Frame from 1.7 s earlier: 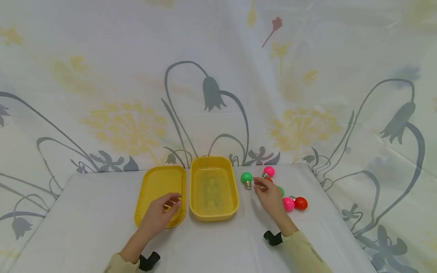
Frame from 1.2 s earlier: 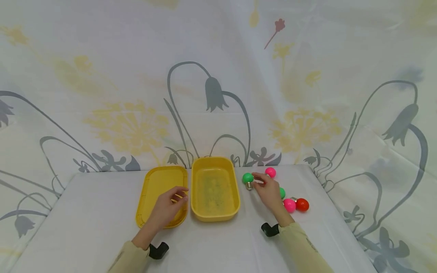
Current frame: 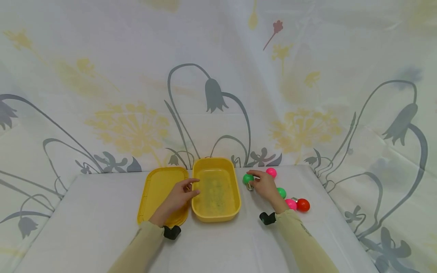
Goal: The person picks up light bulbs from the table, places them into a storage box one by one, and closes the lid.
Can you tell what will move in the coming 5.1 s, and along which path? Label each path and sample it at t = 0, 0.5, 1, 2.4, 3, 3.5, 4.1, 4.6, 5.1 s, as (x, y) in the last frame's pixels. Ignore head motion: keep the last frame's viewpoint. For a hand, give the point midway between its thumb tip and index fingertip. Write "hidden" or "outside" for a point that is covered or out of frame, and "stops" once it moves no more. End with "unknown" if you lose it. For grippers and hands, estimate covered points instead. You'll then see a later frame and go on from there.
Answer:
green light bulb: (248, 180) (248, 181) (248, 181) (249, 182) (251, 179) (250, 176) (243, 172) (234, 171) (224, 171)
right hand: (250, 177) (250, 178) (249, 178) (251, 178) (252, 177) (252, 174) (244, 170) (236, 168) (226, 169)

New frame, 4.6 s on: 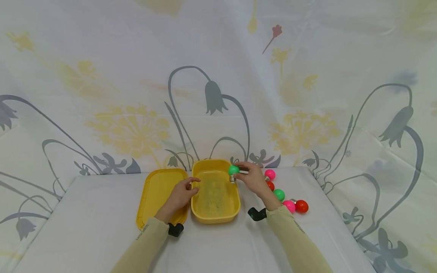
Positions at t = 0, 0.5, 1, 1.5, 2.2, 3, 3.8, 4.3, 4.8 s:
green light bulb: (234, 172) (223, 173) (216, 174) (212, 174) (212, 177) (210, 180) (209, 186) stops
right hand: (235, 169) (225, 170) (217, 171) (213, 171) (214, 174) (212, 177) (211, 182) stops

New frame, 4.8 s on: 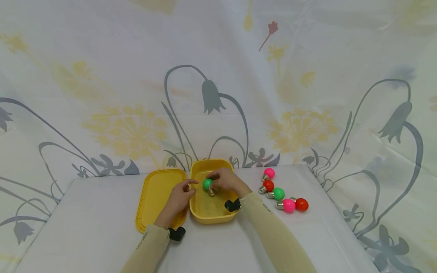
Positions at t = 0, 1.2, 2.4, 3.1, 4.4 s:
right hand: (210, 182) (210, 177) (233, 172) (255, 178) (289, 199)

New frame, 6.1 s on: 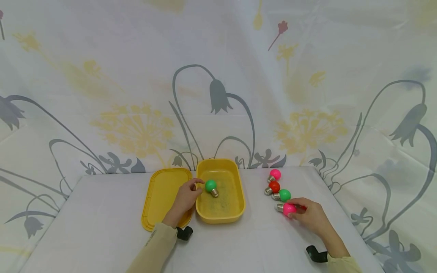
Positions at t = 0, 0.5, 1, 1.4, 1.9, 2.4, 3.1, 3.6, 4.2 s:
pink light bulb: (288, 210) (288, 210) (286, 209) (283, 207) (275, 205) (269, 200) (260, 193) (252, 187) (239, 176)
right hand: (289, 208) (287, 208) (286, 207) (283, 205) (276, 203) (269, 199) (260, 191) (252, 184) (240, 174)

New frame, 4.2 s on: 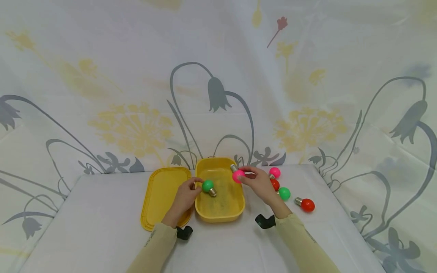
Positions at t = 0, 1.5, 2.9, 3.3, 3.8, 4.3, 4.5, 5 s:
pink light bulb: (238, 175) (219, 166) (217, 177) (217, 179) (216, 182) stops
right hand: (240, 173) (221, 164) (218, 176) (217, 179) stops

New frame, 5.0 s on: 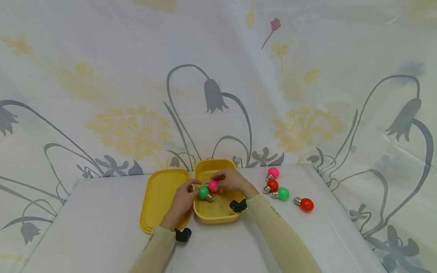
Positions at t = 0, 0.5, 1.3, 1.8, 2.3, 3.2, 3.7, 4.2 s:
right hand: (215, 183) (215, 179) (217, 173) (226, 169) (240, 169) (270, 174) (289, 180) (303, 192)

